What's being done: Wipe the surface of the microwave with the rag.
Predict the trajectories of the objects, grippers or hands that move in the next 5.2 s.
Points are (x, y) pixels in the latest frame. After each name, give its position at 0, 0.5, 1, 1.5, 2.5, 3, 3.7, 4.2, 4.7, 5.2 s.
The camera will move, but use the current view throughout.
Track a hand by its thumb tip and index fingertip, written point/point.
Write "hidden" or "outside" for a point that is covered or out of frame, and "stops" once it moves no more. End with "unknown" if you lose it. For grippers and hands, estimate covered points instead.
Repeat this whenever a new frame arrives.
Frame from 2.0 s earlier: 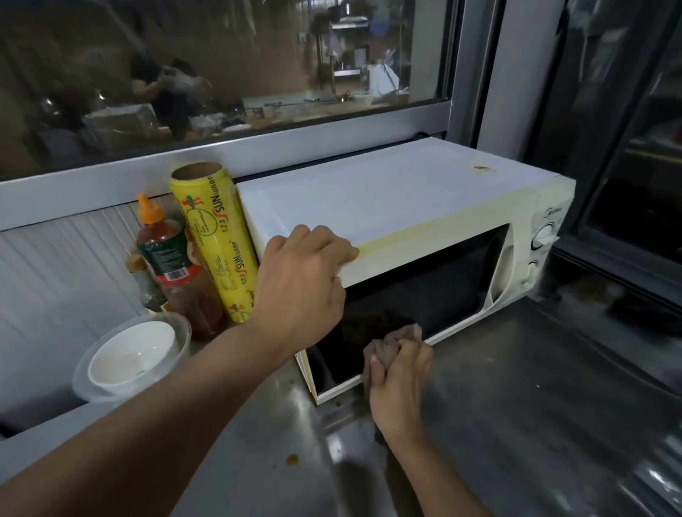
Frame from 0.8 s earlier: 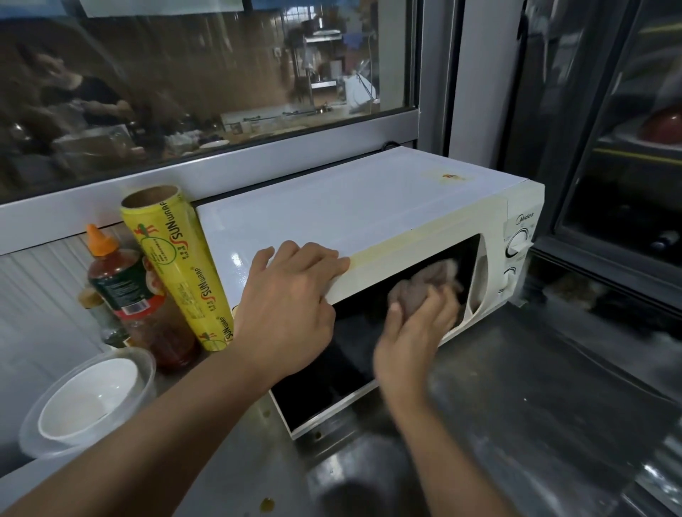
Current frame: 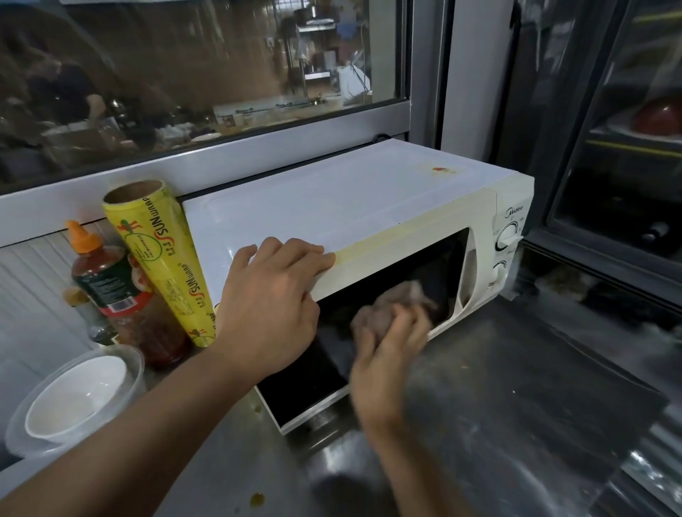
brown cloth rag: (388, 310) (444, 299) (425, 319) (395, 355) (309, 413) (301, 399) outside outside outside outside
left hand: (303, 299)/(326, 260) (305, 299)/(324, 258) (303, 299)/(323, 258) (304, 298)/(323, 255) (244, 329)/(262, 280) (202, 366)/(229, 297) (87, 516)/(86, 390) outside outside outside
right hand: (367, 333)/(384, 308) (437, 315)/(445, 299) (417, 331)/(428, 315) (389, 379)/(398, 348) (325, 403)/(325, 392) (292, 409)/(295, 388) outside/(285, 494) outside outside outside

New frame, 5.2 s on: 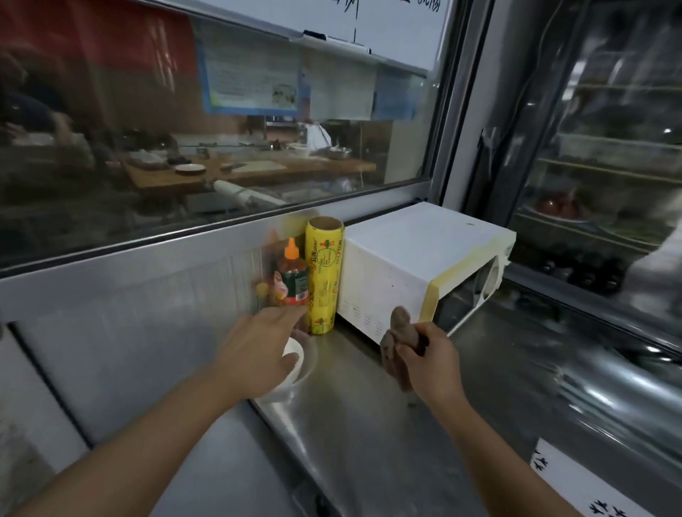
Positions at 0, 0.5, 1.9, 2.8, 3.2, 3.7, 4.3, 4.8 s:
brown cloth rag: (399, 342) (375, 285) (364, 248) (388, 265) (383, 258) (429, 299) (392, 288) (381, 271)
left hand: (302, 350)/(310, 302) (322, 273)/(333, 240) (325, 257)/(364, 230) (331, 260)/(356, 239) (342, 271)/(373, 245) (344, 271)/(375, 243) (341, 272)/(372, 245) (329, 262)/(357, 240)
right hand: (405, 346)/(404, 339) (376, 286)/(373, 274) (355, 272)/(352, 255) (388, 291)/(378, 266) (378, 285)/(369, 260) (420, 332)/(409, 301) (390, 319)/(377, 293) (377, 298)/(369, 274)

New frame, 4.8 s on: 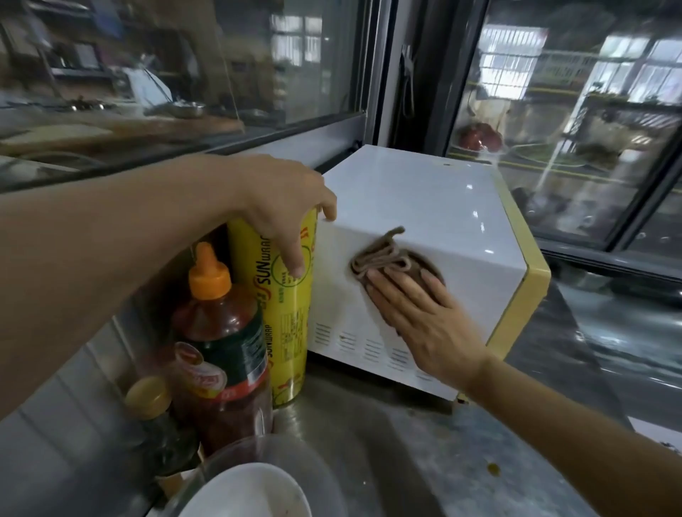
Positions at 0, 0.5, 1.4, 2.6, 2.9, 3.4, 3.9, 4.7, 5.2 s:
brown cloth rag: (394, 264) (348, 267) (341, 344) (465, 396) (507, 412) (574, 437) (552, 438) (614, 398) (514, 299)
left hand: (303, 277)/(337, 215) (292, 270)/(339, 213) (297, 272)/(344, 215) (318, 273)/(364, 208) (332, 268)/(364, 220) (511, 453)/(487, 394) (511, 383)/(540, 385) (457, 320)/(460, 292) (368, 246)/(380, 214)
right hand: (402, 316)/(374, 276) (358, 320)/(333, 282) (377, 393)/(343, 366) (496, 450)/(472, 433) (510, 477)/(488, 442) (564, 417)/(607, 434) (625, 420)/(609, 424) (635, 353)/(628, 359) (512, 281)/(555, 286)

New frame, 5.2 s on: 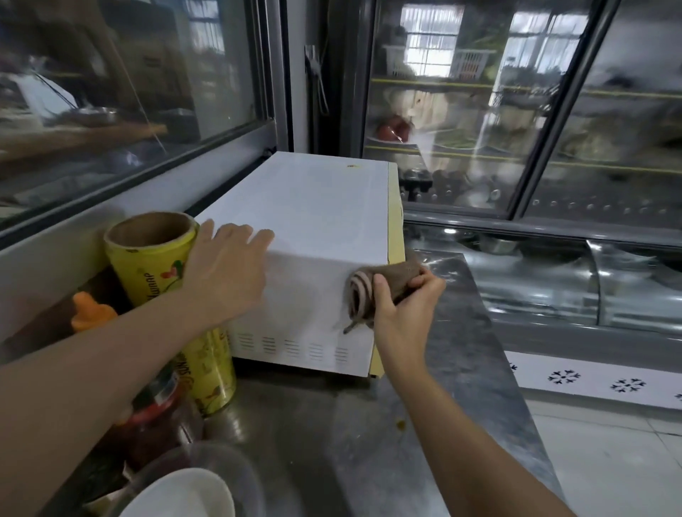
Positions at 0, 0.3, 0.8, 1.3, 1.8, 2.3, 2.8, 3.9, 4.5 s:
brown cloth rag: (379, 290) (379, 308) (370, 362) (382, 331) (397, 265) (337, 266) (293, 253) (291, 351) (332, 331)
left hand: (260, 262)/(269, 231) (263, 261)/(269, 231) (266, 271)/(263, 232) (266, 273)/(268, 234) (242, 267)/(246, 223) (216, 294)/(231, 236) (214, 295)/(225, 239) (228, 283)/(257, 240) (230, 272)/(261, 233)
right hand: (378, 276)/(406, 276) (384, 293)/(403, 290) (369, 357)/(392, 330) (384, 317)/(397, 299) (371, 295)/(378, 257) (321, 298)/(297, 272) (301, 295)/(266, 263) (307, 372)/(281, 362) (373, 366)/(329, 341)

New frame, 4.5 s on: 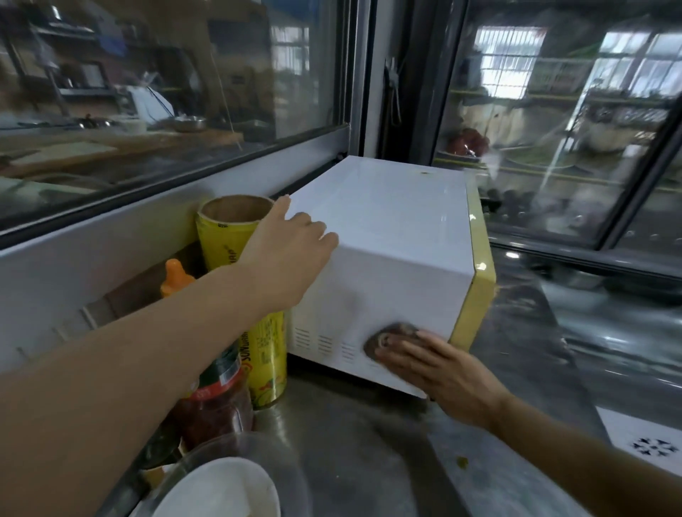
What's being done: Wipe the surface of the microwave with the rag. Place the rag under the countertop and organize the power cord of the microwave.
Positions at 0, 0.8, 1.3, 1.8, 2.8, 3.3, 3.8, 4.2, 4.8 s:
brown cloth rag: (393, 341) (438, 287) (403, 374) (384, 408) (549, 475) outside hidden hidden hidden
left hand: (303, 262)/(337, 226) (329, 297)/(367, 230) (340, 314)/(367, 234) (332, 387)/(347, 325) (448, 460)/(424, 397) outside unknown
right hand: (435, 387)/(389, 352) (464, 331)/(421, 293) (418, 409)/(399, 396) (395, 445)/(366, 401) (559, 490)/(545, 439) outside unknown

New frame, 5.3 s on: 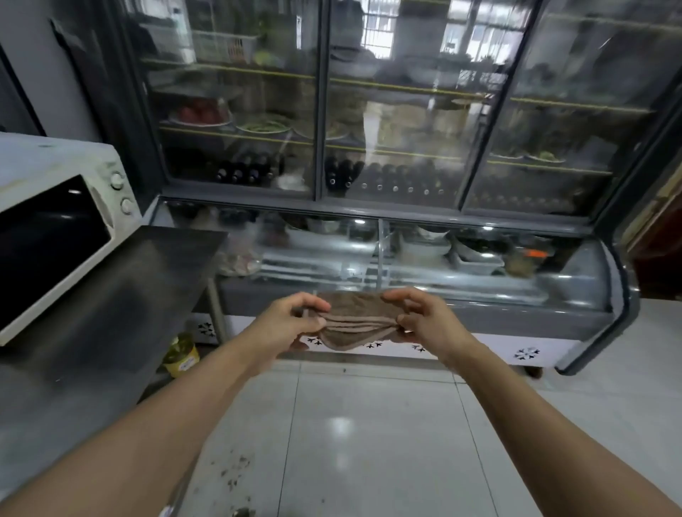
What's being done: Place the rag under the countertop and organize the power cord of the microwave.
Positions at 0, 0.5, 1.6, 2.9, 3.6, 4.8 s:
brown cloth rag: (357, 319) (328, 260) (257, 296) (210, 376) (221, 346) (221, 346)
left hand: (322, 323)/(329, 313) (309, 268)/(305, 261) (250, 309)/(237, 298) (206, 387)/(197, 383) (241, 346)/(221, 349) (216, 204)/(195, 202)
right hand: (400, 319)/(381, 301) (357, 251)/(344, 241) (269, 284)/(254, 283) (220, 366)/(206, 365) (245, 327)/(229, 322) (227, 195)/(206, 179)

